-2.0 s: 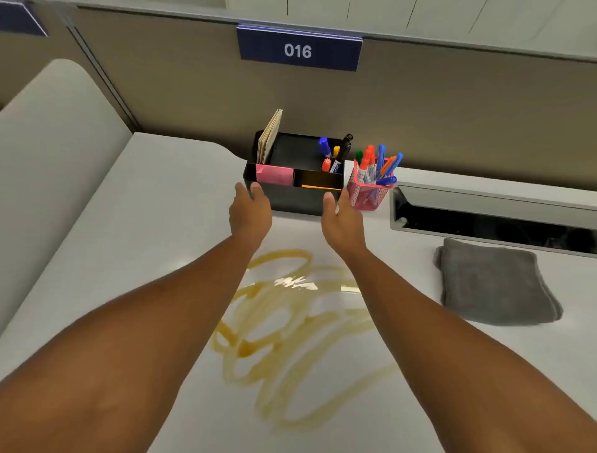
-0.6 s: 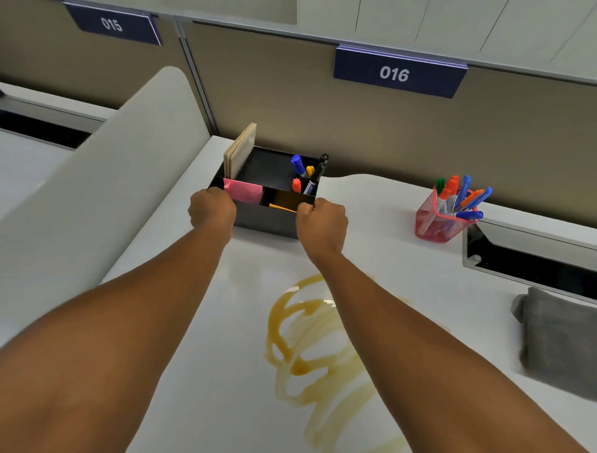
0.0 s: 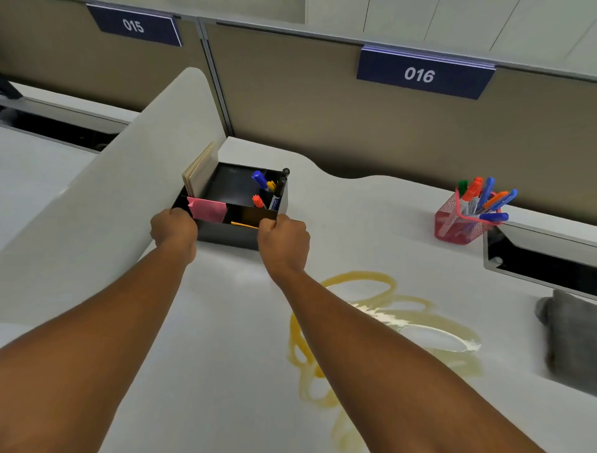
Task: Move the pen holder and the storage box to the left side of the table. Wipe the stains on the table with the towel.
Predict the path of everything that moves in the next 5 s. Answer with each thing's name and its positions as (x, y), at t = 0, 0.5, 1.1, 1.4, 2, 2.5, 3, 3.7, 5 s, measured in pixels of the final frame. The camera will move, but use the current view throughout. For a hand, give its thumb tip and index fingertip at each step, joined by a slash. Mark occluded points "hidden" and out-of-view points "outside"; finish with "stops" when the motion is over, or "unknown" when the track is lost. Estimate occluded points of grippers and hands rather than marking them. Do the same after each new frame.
pink mesh pen holder: (464, 220) (464, 220) (466, 219) (469, 218) (422, 230) (324, 268) (234, 270) (214, 271) (217, 272)
gray towel: (572, 340) (572, 340) (572, 340) (572, 340) (572, 340) (572, 340) (572, 340) (572, 340) outside
left hand: (181, 212)/(179, 214) (191, 237)/(186, 235) (335, 251)/(332, 244) (346, 241)/(330, 226) (324, 259)/(306, 245) (265, 300)/(246, 288) (218, 308)/(198, 298) (223, 315)/(201, 306) (561, 318)/(530, 285)
right hand: (276, 221)/(271, 235) (331, 228)/(347, 228) (440, 219)/(479, 233) (451, 206)/(487, 218) (414, 222)/(440, 222) (309, 277)/(335, 252) (217, 287)/(241, 252) (215, 296)/(241, 255) (572, 328)/(596, 315)

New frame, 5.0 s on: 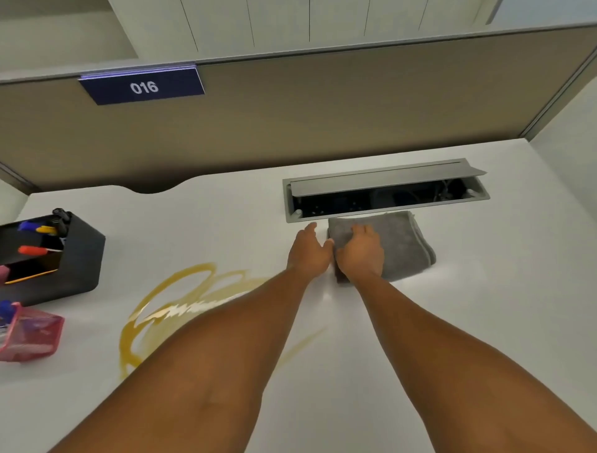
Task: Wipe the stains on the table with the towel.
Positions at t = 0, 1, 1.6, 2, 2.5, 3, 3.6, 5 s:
gray towel: (387, 245) (314, 212) (244, 213) (278, 305) (284, 304) (281, 301) (206, 299) (196, 433)
left hand: (331, 238)/(314, 222) (256, 176)/(256, 170) (191, 195)/(191, 189) (287, 358)/(293, 358) (270, 280)/(259, 262) (262, 272)/(243, 254) (184, 274)/(175, 254) (178, 405)/(162, 373)
right hand: (340, 243)/(356, 226) (356, 198)/(352, 186) (313, 186)/(299, 176) (338, 299)/(333, 289) (286, 283)/(283, 266) (275, 282)/(270, 261) (195, 288)/(195, 264) (188, 426)/(186, 389)

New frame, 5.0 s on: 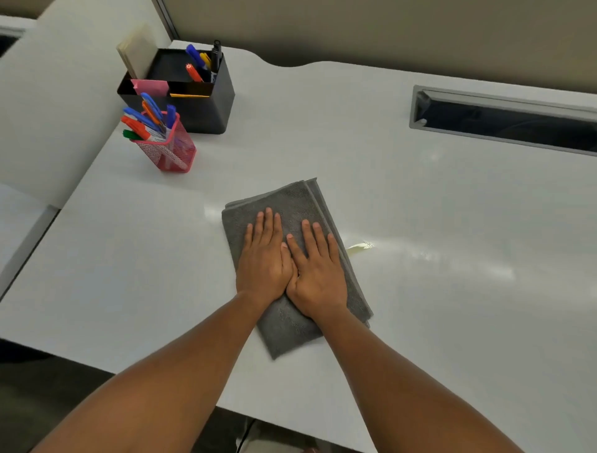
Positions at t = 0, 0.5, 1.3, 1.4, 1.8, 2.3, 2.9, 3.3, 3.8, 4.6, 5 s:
gray towel: (294, 265) (355, 269) (392, 217) (399, 209) (447, 189) (540, 219) (505, 266) (405, 255) (304, 246) (279, 182) (285, 144)
left hand: (282, 241)/(273, 212) (351, 237)/(345, 207) (390, 185)/(388, 160) (397, 177)/(395, 152) (448, 158)/(443, 136) (547, 188)/(543, 164) (509, 234)/(514, 208) (400, 223)/(405, 197) (289, 219)/(290, 193) (271, 153)/(274, 133) (278, 115)/(283, 98)
right hand: (291, 257)/(291, 230) (355, 257)/(360, 229) (398, 203)/(398, 180) (405, 194)/(405, 172) (456, 176)/(454, 156) (553, 209)/(554, 187) (506, 258)/(518, 234) (399, 249)/(412, 220) (296, 237)/(301, 210) (275, 168)/(281, 148) (281, 130)/(288, 114)

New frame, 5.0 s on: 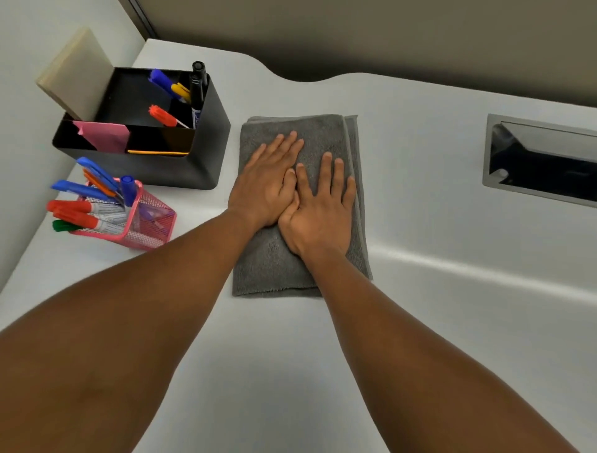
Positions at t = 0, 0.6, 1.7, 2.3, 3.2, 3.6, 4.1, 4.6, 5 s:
gray towel: (300, 205) (319, 157) (452, 219) (445, 331) (261, 446) outside outside (499, 394) (508, 342)
left hand: (292, 167)/(299, 138) (310, 121)/(314, 94) (448, 182)/(454, 151) (436, 274)/(446, 236) (243, 377)/(242, 326) (275, 401)/(263, 346) (407, 377)/(401, 323) (475, 325)/(480, 277) (494, 285)/(497, 242)
right hand: (295, 191)/(305, 161) (312, 140)/(321, 116) (450, 204)/(461, 178) (436, 301)/(455, 269) (252, 405)/(260, 353) (282, 434)/(287, 377) (412, 410)/(422, 360) (471, 355)/(487, 313) (493, 316)/(506, 278)

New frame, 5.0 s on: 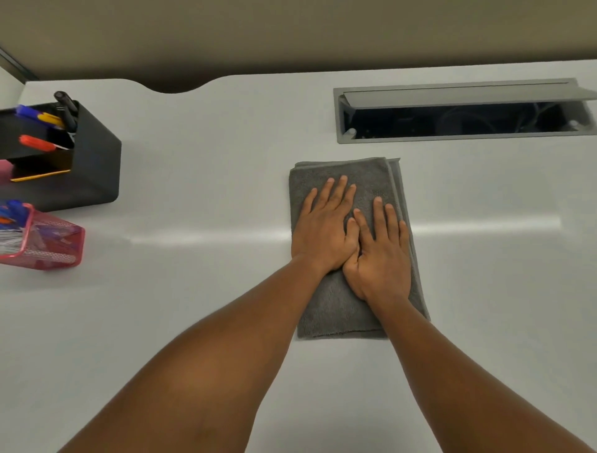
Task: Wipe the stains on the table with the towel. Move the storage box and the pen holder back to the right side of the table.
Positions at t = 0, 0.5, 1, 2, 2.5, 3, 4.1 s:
black storage box: (54, 159) (54, 159) (54, 159) (54, 159) (39, 162) (55, 154) (218, 99)
gray towel: (354, 249) (352, 241) (351, 241) (334, 228) stops
left hand: (352, 215)/(350, 183) (353, 209)/(352, 177) (353, 208)/(351, 176) (85, 203)/(82, 204) unknown
right hand: (355, 237)/(362, 208) (356, 231)/(363, 201) (355, 231)/(363, 201) (105, 158)/(122, 172) (62, 156)/(72, 176) (84, 152)/(94, 154) (263, 92)/(271, 94)

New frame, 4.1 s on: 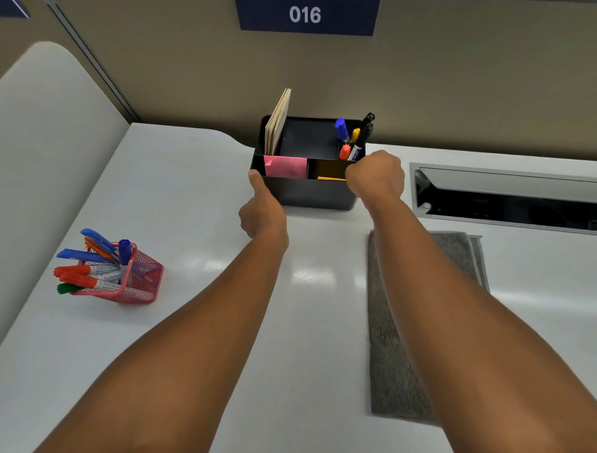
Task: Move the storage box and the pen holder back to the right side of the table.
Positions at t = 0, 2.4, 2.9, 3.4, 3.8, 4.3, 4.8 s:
pink mesh pen holder: (125, 276) (126, 266) (204, 207) (338, 212) (412, 193) (400, 168) (396, 166)
right hand: (357, 166)/(362, 167) (108, 283)/(134, 250) (183, 218)/(214, 187) (316, 225)/(362, 197) (390, 188)/(442, 187) (379, 159)/(423, 159) (376, 157)/(418, 159)

